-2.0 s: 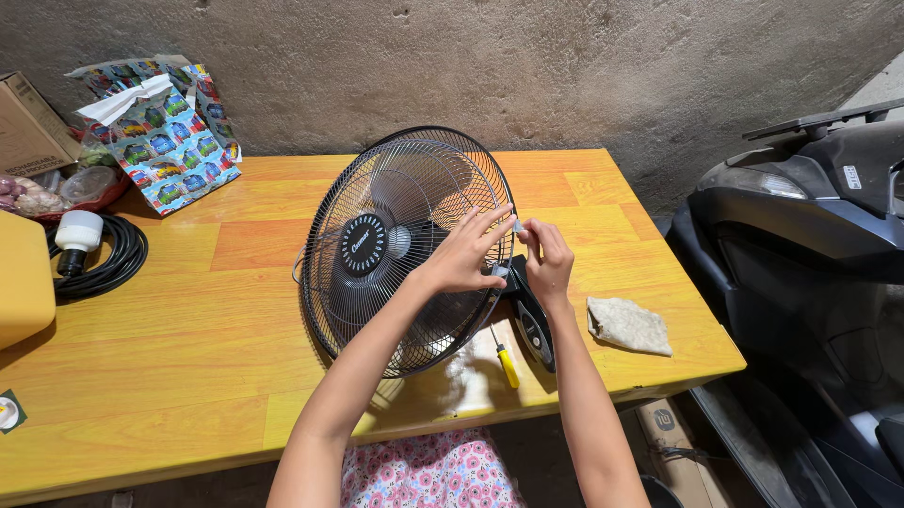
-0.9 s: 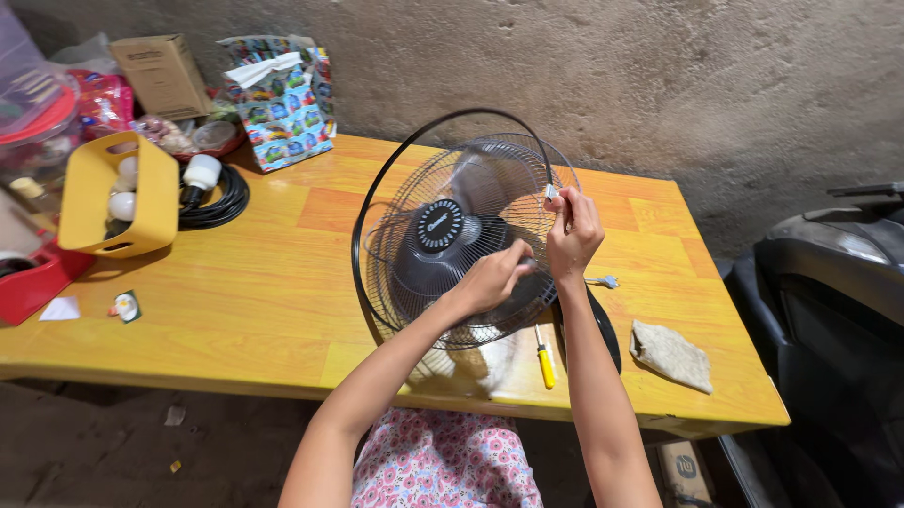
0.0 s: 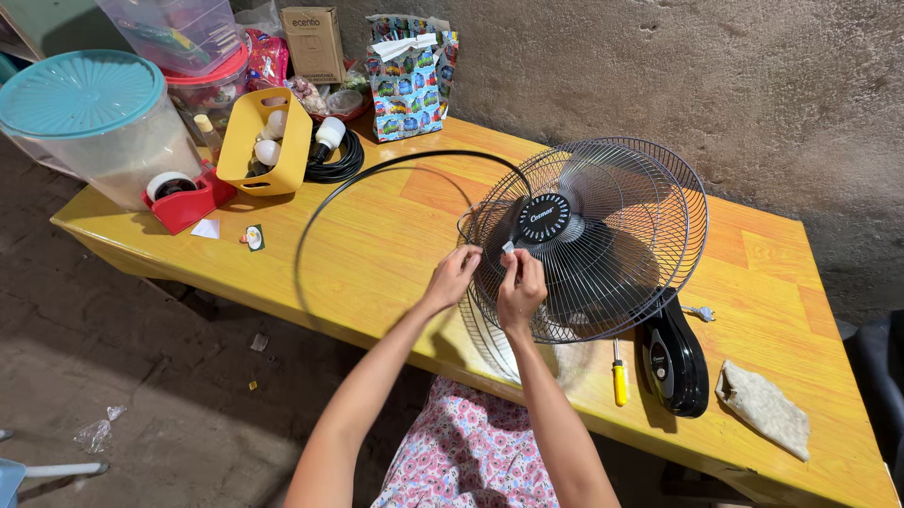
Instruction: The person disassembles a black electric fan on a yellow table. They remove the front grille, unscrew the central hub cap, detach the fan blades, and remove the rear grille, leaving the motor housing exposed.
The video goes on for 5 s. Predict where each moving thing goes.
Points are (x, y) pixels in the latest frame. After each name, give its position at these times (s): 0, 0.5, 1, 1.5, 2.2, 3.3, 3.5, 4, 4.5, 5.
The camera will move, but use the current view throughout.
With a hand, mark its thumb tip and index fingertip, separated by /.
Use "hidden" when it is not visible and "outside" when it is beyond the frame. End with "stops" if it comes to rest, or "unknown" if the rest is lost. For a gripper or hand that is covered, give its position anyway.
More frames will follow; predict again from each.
black grille retaining ring: (370, 171) (319, 188) (323, 183) (325, 178) (315, 180) (320, 180) (318, 182) (290, 195) stops
left hand: (477, 257)/(478, 250) (484, 258)/(488, 247) (479, 266)/(479, 252) (487, 272)/(494, 253) (490, 274)/(486, 248) (483, 275)/(480, 254) (484, 273)/(487, 254) (493, 265)/(500, 245) (498, 267)/(505, 245) (507, 274)/(512, 253)
right hand: (512, 254)/(515, 249) (493, 264)/(491, 258) (491, 266)/(485, 267) (498, 264)/(492, 266) (496, 264)/(489, 265) (492, 266)/(487, 266) (493, 267)/(488, 267) (506, 262)/(501, 260) (511, 266)/(504, 261) (517, 268)/(509, 266)

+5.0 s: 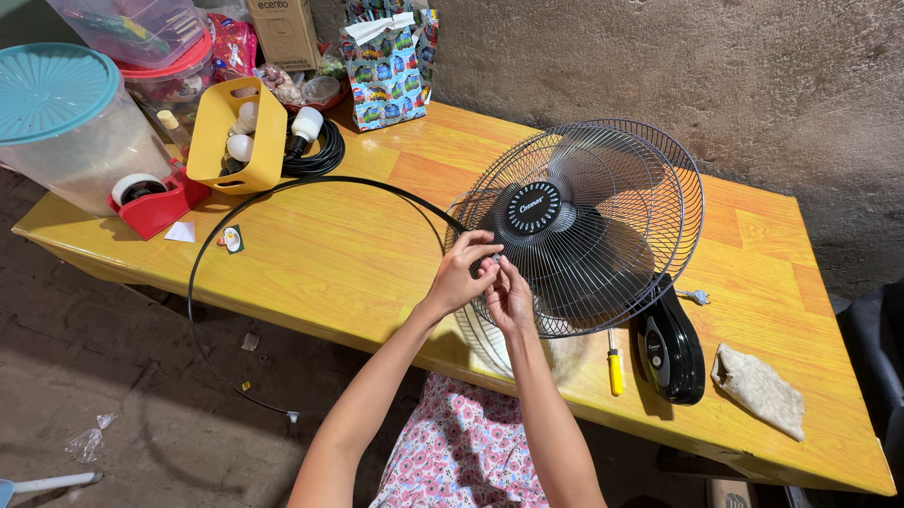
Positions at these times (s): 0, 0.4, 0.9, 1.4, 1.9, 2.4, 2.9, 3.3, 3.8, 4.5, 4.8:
black grille retaining ring: (261, 196) (259, 196) (260, 200) (261, 224) (286, 232) (305, 216) (283, 240) (270, 245) stops
yellow-handled screwdriver: (614, 367) (614, 367) (614, 367) (614, 367) (610, 356) (613, 351) (578, 301) (536, 292) (520, 278) (525, 281) (548, 262)
left hand: (496, 268)/(499, 246) (490, 266)/(496, 243) (498, 275)/(501, 255) (507, 281)/(511, 264) (513, 283)/(511, 271) (513, 279)/(512, 268) (511, 274)/(512, 261) (509, 270)/(511, 259) (512, 273)/(514, 261) (508, 268)/(509, 256) (497, 264)/(497, 253)
right hand: (506, 260)/(497, 257) (505, 260)/(497, 258) (517, 268)/(504, 269) (553, 292)/(546, 285) (622, 341)/(621, 346) (611, 351)/(623, 347) (571, 294)/(580, 284) (529, 293)/(534, 280) (519, 285)/(525, 286) (521, 279)/(530, 270) (543, 256)/(527, 266)

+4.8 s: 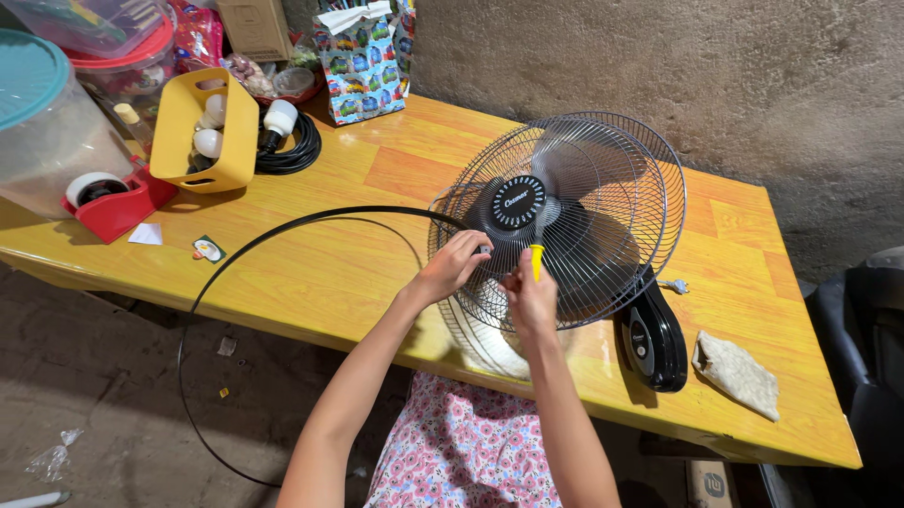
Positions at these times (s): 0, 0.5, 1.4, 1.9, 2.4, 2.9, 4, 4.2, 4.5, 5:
black grille retaining ring: (247, 246) (244, 249) (279, 171) (340, 139) (394, 159) (500, 112) outside outside outside (752, 155)
yellow-handled screwdriver: (537, 254) (512, 254) (568, 239) (662, 220) (662, 211) (683, 214) (799, 269) (849, 302) (818, 326) (752, 308)
left hand: (485, 258)/(486, 246) (471, 258)/(476, 246) (517, 202)/(527, 186) (591, 273)/(604, 263) (575, 287)/(584, 243) (377, 229)/(331, 203) (530, 105)/(533, 86) (641, 149)/(632, 126) (718, 208)/(708, 179) (653, 246)/(638, 216)
right hand: (530, 248)/(515, 258) (483, 256)/(497, 261) (534, 243)/(551, 241) (611, 223)/(631, 227) (614, 213)/(637, 218) (641, 208)/(661, 217) (753, 263)/(765, 271) (804, 298)/(818, 305) (787, 329)/(797, 333) (729, 321)/(741, 323)

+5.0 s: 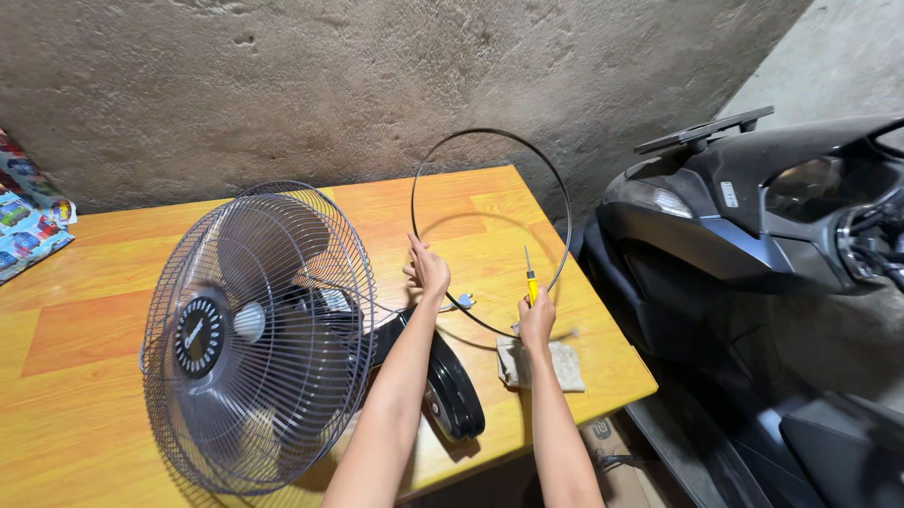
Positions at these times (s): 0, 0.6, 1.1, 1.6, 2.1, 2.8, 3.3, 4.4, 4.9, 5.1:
black grille retaining ring: (494, 131) (469, 191) (452, 189) (429, 174) stops
yellow-handled screwdriver: (531, 285) (522, 281) (527, 289) (501, 297) (344, 351) (89, 477) (69, 491) (25, 502) stops
small metal screw: hidden hidden hidden (460, 299) (295, 376) outside outside outside stops
left hand: (433, 260)/(409, 236) (454, 285)/(438, 268) (465, 293)/(459, 278) (458, 293)/(464, 284) (312, 360)/(313, 346) (59, 487)/(67, 484) (36, 498)/(36, 492) (73, 498)/(65, 488) (260, 464)/(255, 461) (340, 452)/(335, 435)
right hand: (524, 300)/(532, 298) (518, 298)/(527, 294) (521, 298)/(528, 300) (472, 299)/(491, 308) (333, 348)/(356, 353) (114, 470)/(148, 462) (106, 487)/(119, 461) (114, 498)/(114, 468) (295, 453)/(300, 448) (354, 419)/(358, 404)

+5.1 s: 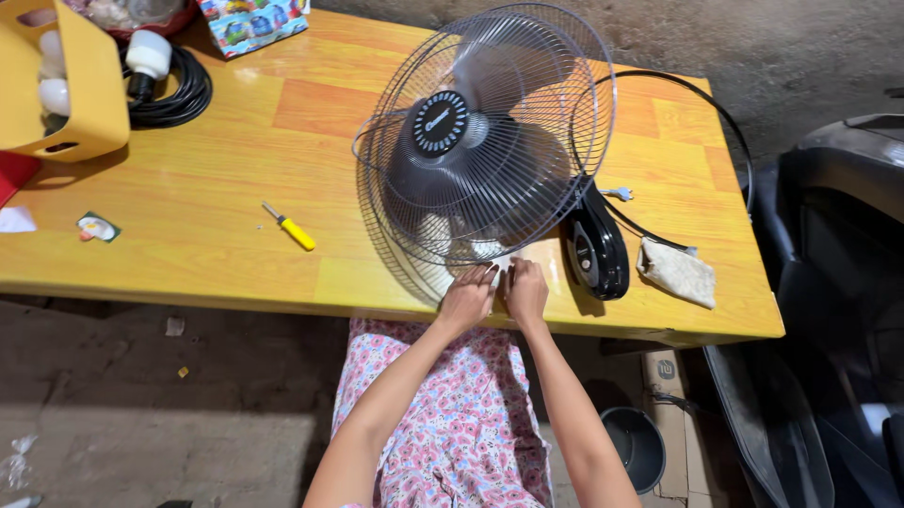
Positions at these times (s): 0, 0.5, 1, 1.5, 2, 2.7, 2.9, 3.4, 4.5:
small metal nut: (504, 271) (476, 272) (442, 275) (353, 258) (269, 226) (274, 234) (274, 233) hidden (270, 237)
left hand: (492, 293)/(489, 280) (455, 291)/(452, 284) (413, 277)/(411, 270) (348, 255)/(350, 252) (268, 226)/(264, 220) (277, 231)/(267, 223) (278, 232)/(267, 222) (370, 196)/(359, 183) (406, 170)/(373, 175)
right hand: (507, 273)/(513, 263) (478, 272)/(476, 260) (445, 277)/(443, 270) (357, 260)/(360, 256) (312, 240)/(316, 223) (298, 241)/(303, 217) (308, 248)/(311, 220) (393, 210)/(403, 187) (516, 173)/(576, 145)

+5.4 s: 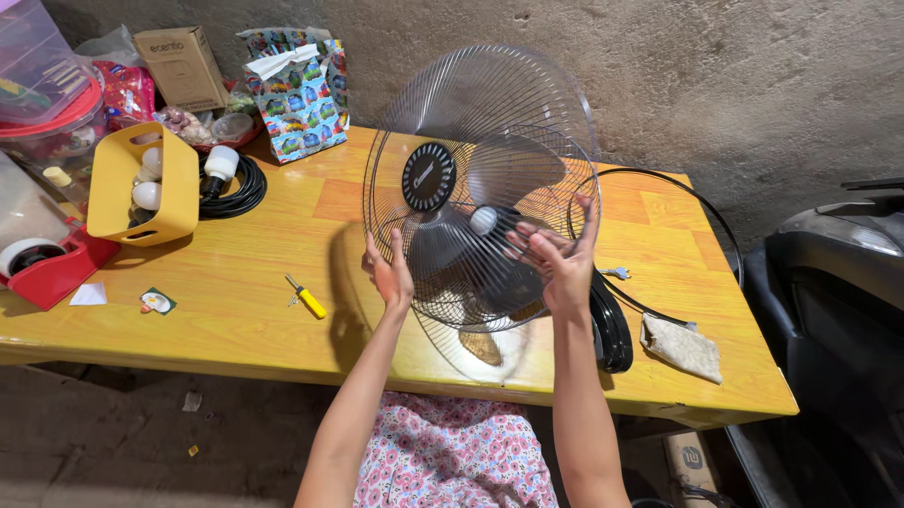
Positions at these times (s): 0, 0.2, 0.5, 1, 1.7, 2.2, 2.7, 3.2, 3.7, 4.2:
front wire fan grille with logo badge: (441, 181) (489, 145) (640, 88) (715, 174) (685, 219) (680, 220) (649, 240) (649, 230) (652, 231) (662, 232)
left hand: (394, 235)/(365, 235) (435, 208)/(400, 191) (608, 199)/(576, 139) (653, 215)/(614, 182) (641, 266)/(616, 236) (647, 257)/(613, 237) (627, 272)/(598, 253) (622, 268)/(596, 259) (638, 280)/(610, 276) (659, 294)/(641, 261)
right hand: (537, 238)/(579, 198) (596, 234)/(659, 190) (683, 226)/(800, 202) (654, 283)/(649, 248) (739, 335)/(747, 346) (689, 311)/(711, 311) (660, 292)/(692, 304) (652, 287)/(697, 297) (655, 304)/(654, 294) (651, 296)/(664, 283)

